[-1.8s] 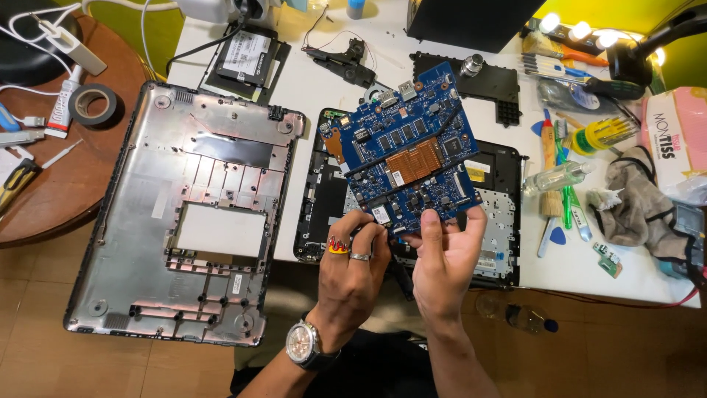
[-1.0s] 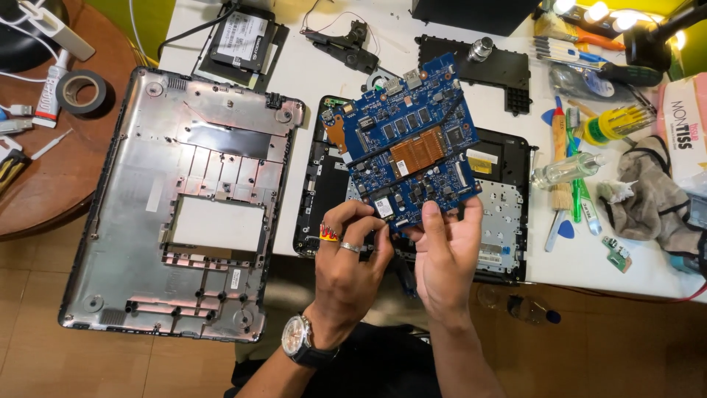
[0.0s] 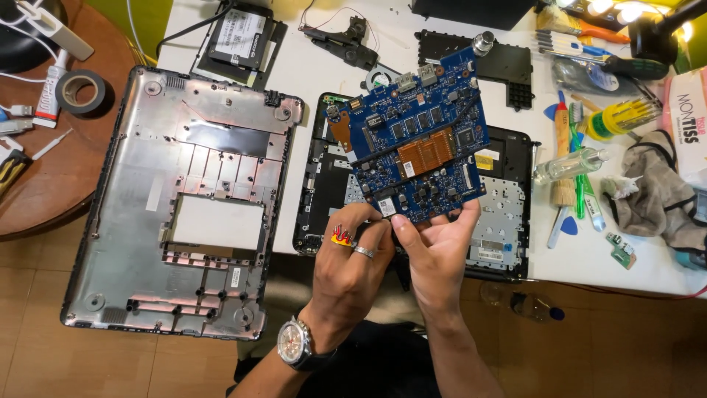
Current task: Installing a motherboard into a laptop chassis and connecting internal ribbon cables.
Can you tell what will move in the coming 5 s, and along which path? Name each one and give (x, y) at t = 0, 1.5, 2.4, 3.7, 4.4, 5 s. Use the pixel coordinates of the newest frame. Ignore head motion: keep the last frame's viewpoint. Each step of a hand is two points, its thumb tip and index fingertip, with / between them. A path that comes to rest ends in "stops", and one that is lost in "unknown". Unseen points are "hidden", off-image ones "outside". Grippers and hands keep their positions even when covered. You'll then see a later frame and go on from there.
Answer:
left hand: (388, 223)/(384, 229) (387, 229)/(385, 205) (383, 228)/(382, 212) (381, 238)/(377, 232) (378, 236)/(381, 233) (376, 237)/(380, 238)
right hand: (397, 217)/(449, 190) (398, 224)/(452, 187) (401, 230)/(455, 205) (399, 235)/(470, 206) (400, 234)/(453, 205) (395, 231)/(447, 195)

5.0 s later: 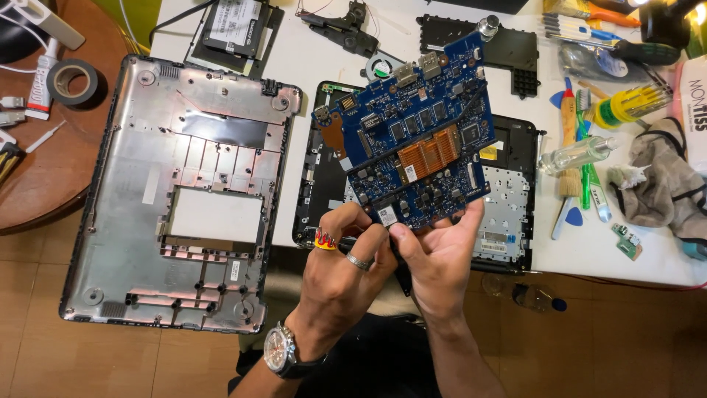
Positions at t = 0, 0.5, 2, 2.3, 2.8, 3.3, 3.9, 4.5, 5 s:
blue laptop motherboard: (414, 136) (406, 134) (406, 134) (405, 135) (408, 134) (409, 137) (406, 148) (398, 145) (403, 142)
left hand: (377, 231)/(381, 232) (375, 233)/(375, 237) (377, 232)/(377, 234) (374, 231)/(376, 235) (378, 233)/(377, 235) (375, 231)/(369, 218) (373, 232)/(366, 218) (372, 227)/(365, 213) (376, 229)/(375, 213)
right hand: (396, 225)/(450, 187) (393, 224)/(458, 173) (394, 225)/(465, 187) (394, 227)/(466, 184) (394, 226)/(462, 187) (391, 226)/(445, 189) (393, 231)/(456, 201) (389, 230)/(440, 213) (391, 229)/(447, 195)

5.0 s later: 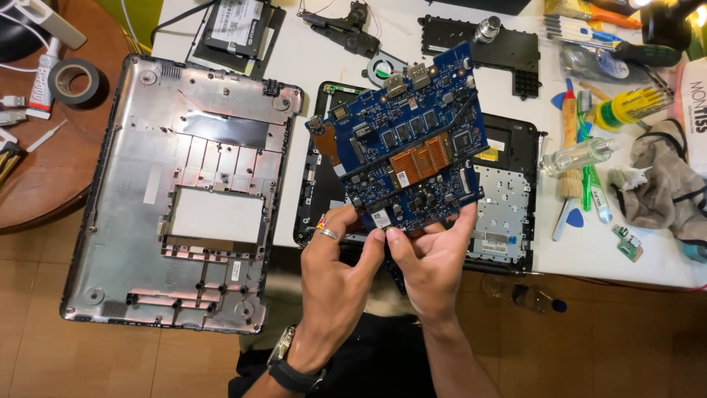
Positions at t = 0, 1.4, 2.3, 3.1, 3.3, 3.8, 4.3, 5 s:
blue laptop motherboard: (404, 144) (392, 141) (368, 147) (367, 156) (368, 155) (372, 159) (373, 166) (370, 184)
left hand: (377, 230)/(376, 215) (356, 216)/(342, 186) (300, 177)/(300, 154) (302, 185)/(297, 174) (307, 185)/(299, 166) (311, 194)/(305, 172) (313, 196)/(305, 175) (335, 256)/(337, 243)
right hand: (393, 231)/(448, 197) (392, 221)/(435, 172) (409, 204)/(438, 133) (408, 212)/(443, 129) (410, 212)/(448, 130) (412, 215)/(445, 136) (412, 193)/(446, 146) (413, 192)/(437, 147)

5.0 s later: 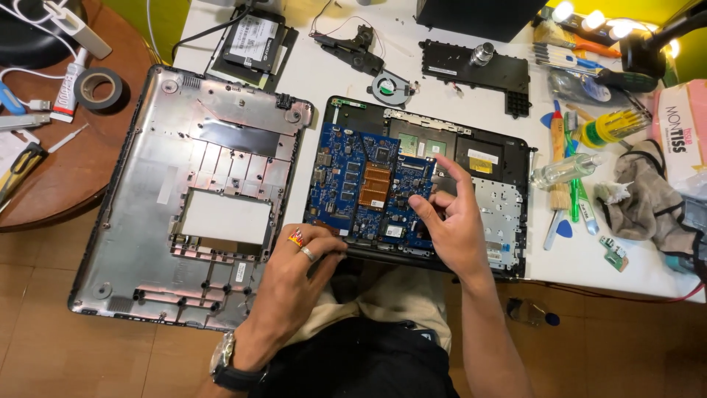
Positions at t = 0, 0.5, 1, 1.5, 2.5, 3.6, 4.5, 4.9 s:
left hand: (339, 256)/(341, 243) (319, 267)/(330, 254) (322, 280)/(329, 256) (321, 279)/(330, 257) (320, 276)/(327, 254) (333, 278)/(326, 233) (329, 257)/(331, 247) (332, 254)/(332, 247)
right hand: (414, 197)/(436, 157) (409, 200)/(430, 162) (429, 188)/(439, 159) (426, 188)/(434, 161) (418, 191)/(421, 159) (414, 193)/(416, 159) (397, 193)/(412, 163) (393, 194)/(415, 163)

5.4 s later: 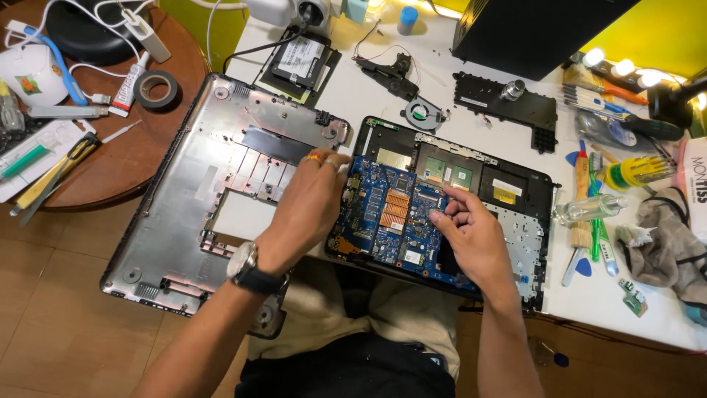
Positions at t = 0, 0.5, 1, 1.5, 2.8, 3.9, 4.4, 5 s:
metal tweezers: (572, 266) (572, 266) (572, 266) (572, 266) (581, 249) (457, 193) (456, 194) (443, 189)
left hand: (342, 176)/(349, 166) (362, 152)/(364, 151) (417, 177)/(412, 174) (409, 179)/(410, 175) (413, 172)/(422, 168) stops
right hand: (432, 214)/(448, 190) (437, 211)/(448, 190) (445, 214)/(450, 195) (446, 215)/(451, 197) (582, 259)/(593, 255) (471, 193)/(469, 192) (464, 199)/(460, 190) (458, 191)/(451, 189)

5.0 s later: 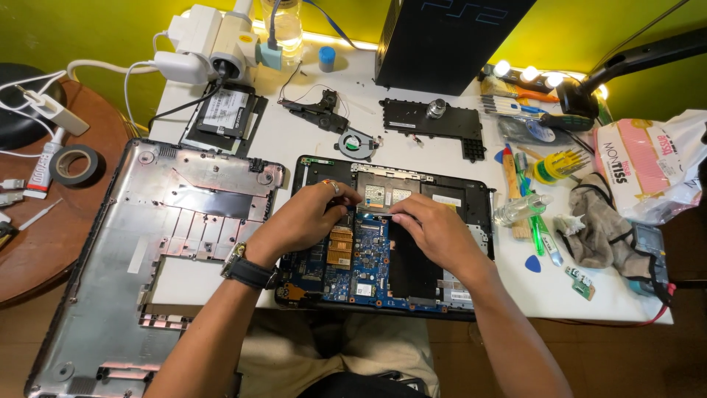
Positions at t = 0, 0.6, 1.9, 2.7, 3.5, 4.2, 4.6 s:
left hand: (344, 207)/(360, 197) (348, 213)/(363, 203) (364, 215)/(358, 213) (361, 212)/(363, 210) (361, 207)/(362, 205) (363, 207)/(361, 205) (355, 197)/(359, 193)

